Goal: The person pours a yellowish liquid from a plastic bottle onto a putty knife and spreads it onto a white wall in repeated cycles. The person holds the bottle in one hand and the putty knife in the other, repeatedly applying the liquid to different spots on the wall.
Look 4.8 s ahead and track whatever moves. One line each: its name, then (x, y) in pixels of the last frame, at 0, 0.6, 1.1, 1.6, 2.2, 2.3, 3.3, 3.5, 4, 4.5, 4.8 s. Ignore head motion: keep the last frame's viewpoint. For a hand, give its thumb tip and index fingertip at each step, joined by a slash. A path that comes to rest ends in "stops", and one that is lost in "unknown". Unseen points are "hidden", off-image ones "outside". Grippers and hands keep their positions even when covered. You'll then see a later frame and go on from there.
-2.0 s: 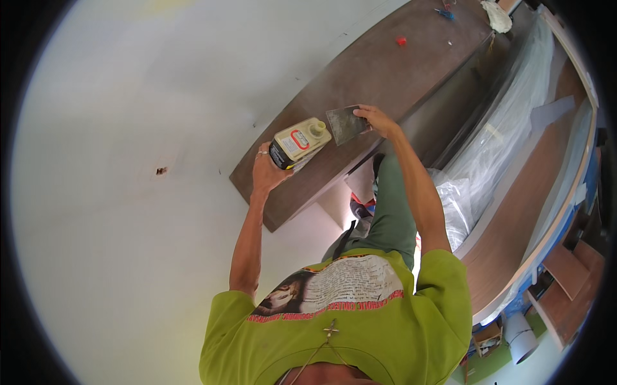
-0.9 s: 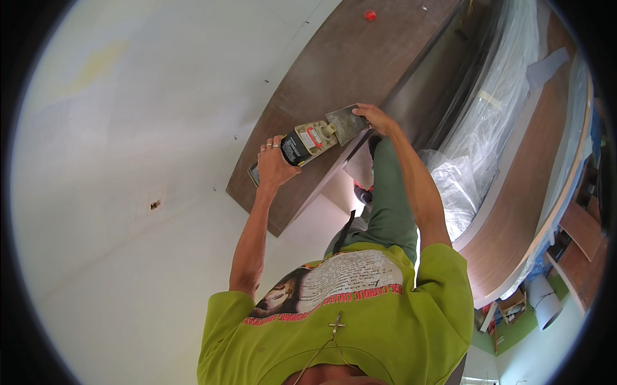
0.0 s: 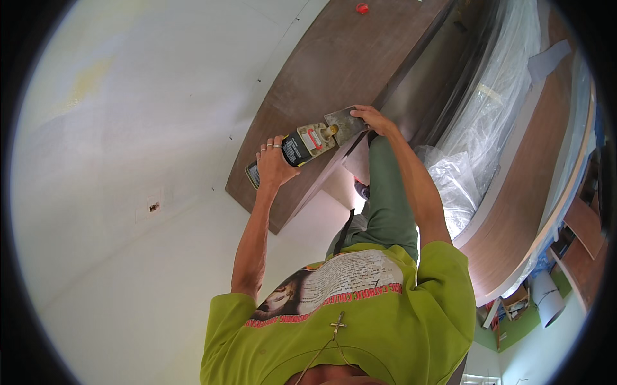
yellow and black adhesive can: (293, 150) (309, 143) (310, 143) (306, 148) (290, 173) (289, 176) (299, 184) (297, 188) stops
dark flat putty knife: (345, 125) (355, 122) (356, 121) (353, 124) (317, 137) (312, 140) (251, 129) (143, 56) (53, 125) (51, 154) (53, 145)
left hand: (296, 170)/(283, 139) (312, 162)/(301, 132) (312, 162)/(302, 133) (308, 166)/(296, 137) (301, 196)/(273, 183) (301, 198)/(273, 187) (319, 206)/(294, 196) (315, 205)/(292, 203) (316, 205)/(291, 202) (315, 206)/(292, 194) (313, 208)/(289, 197)
right hand: (350, 112)/(347, 112) (360, 110)/(357, 109) (361, 111)/(357, 112) (357, 112)/(353, 113) (317, 123)/(313, 125) (312, 126)/(309, 128) (256, 119)/(255, 119) (151, 42)/(164, 49) (78, 123)/(60, 139) (57, 128)/(51, 148) (62, 123)/(55, 135)

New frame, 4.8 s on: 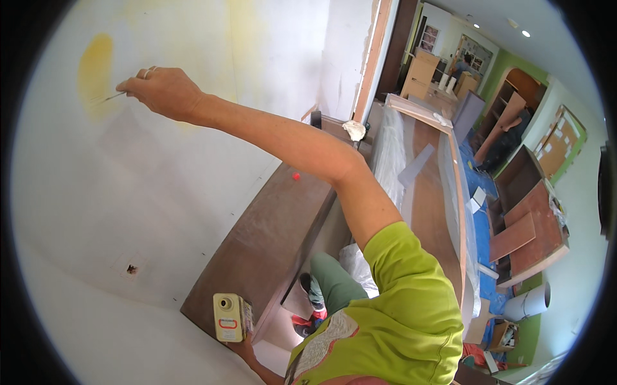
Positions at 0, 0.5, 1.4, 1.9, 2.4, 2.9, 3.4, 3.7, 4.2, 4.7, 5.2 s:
dark flat putty knife: (115, 96) (112, 102) (84, 54) (112, 32) (122, 32) (154, 57) (190, 124) (191, 147) (150, 66) (163, 84) (177, 105)
right hand: (137, 97)/(124, 95) (133, 97)/(113, 108) (103, 45)/(88, 55) (134, 23)/(118, 31) (148, 30)/(133, 25) (171, 71)/(153, 67) (201, 136)/(187, 128) (196, 163)/(194, 149) (154, 38)/(161, 50) outside (190, 119)/(174, 110)

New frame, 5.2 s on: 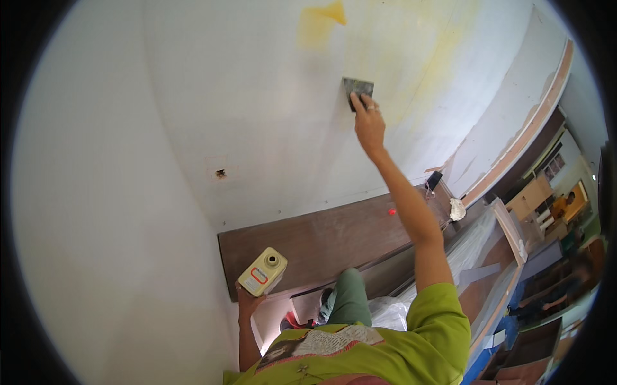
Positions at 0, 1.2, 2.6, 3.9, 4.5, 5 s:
dark flat putty knife: (359, 92) hidden outside (278, 133) (308, 97) (338, 65)
right hand: (361, 110)/(354, 95) outside outside (273, 149)/(270, 132) outside (342, 85)/(334, 69)

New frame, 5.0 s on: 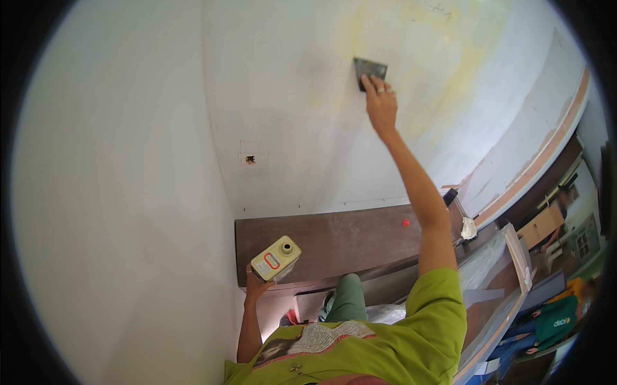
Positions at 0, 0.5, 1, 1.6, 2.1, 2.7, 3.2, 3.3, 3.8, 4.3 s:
dark flat putty knife: (369, 73) (340, 122) outside (329, 28) (308, 126) (269, 6) (261, 81) (298, 118) (337, 283) (323, 274)
right hand: (372, 92)/(365, 77) (326, 127)/(339, 122) outside (324, 46)/(319, 31) (307, 141)/(302, 129) (271, 21)/(256, 7) (277, 92)/(271, 81) (312, 136)/(311, 127) (347, 281)/(344, 281) (333, 274)/(329, 273)

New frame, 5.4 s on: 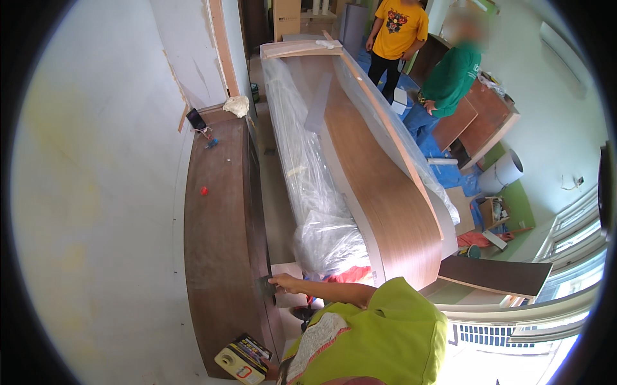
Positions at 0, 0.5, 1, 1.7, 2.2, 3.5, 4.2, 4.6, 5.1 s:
yellow and black adhesive can: (244, 360) (243, 360) (243, 361) (242, 362) (230, 348) (228, 317) (233, 315) (238, 314) (240, 314)
dark flat putty knife: (266, 286) (258, 294) (265, 290) (274, 283) (255, 285) (241, 279) (253, 277) (262, 278) (265, 281)
left hand: (262, 356)/(246, 360) (263, 356)/(247, 359) (261, 357)/(248, 362) (259, 359)/(246, 367) (250, 356)/(224, 365) (240, 337)/(211, 329) (245, 329)/(219, 316) (248, 327)/(225, 312) (250, 326)/(228, 311)
right hand: (267, 280)/(264, 282) (259, 288)/(256, 290) (266, 284)/(263, 285) (275, 276)/(273, 278) (252, 277)/(249, 279) (238, 270)/(237, 270) (250, 267)/(249, 264) (259, 268)/(258, 266) (263, 271)/(262, 268)

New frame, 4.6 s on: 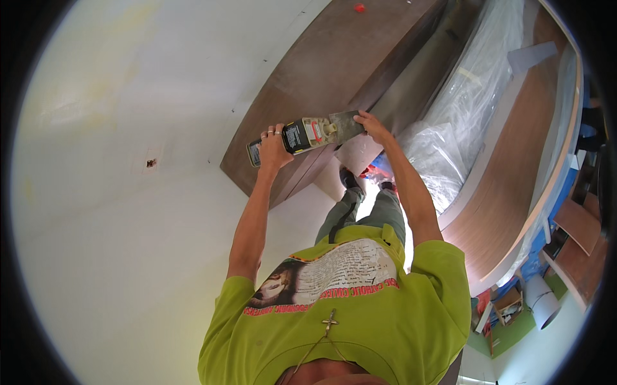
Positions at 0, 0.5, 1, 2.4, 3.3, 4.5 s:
yellow and black adhesive can: (292, 139) (294, 140) (294, 141) (273, 144) (264, 157) (266, 160)
dark flat putty knife: (347, 125) (348, 130) (348, 130) (319, 117) (231, 130) hidden
left hand: (290, 156)/(283, 127) (291, 157)/(286, 128) (292, 157)/(288, 130) (275, 168)/(253, 145) (282, 175)/(253, 174) (285, 177)/(258, 174)
right hand: (353, 115)/(354, 112) (354, 122)/(357, 117) (355, 121)/(357, 118) (325, 108)/(321, 108) (225, 120)/(226, 118) unknown

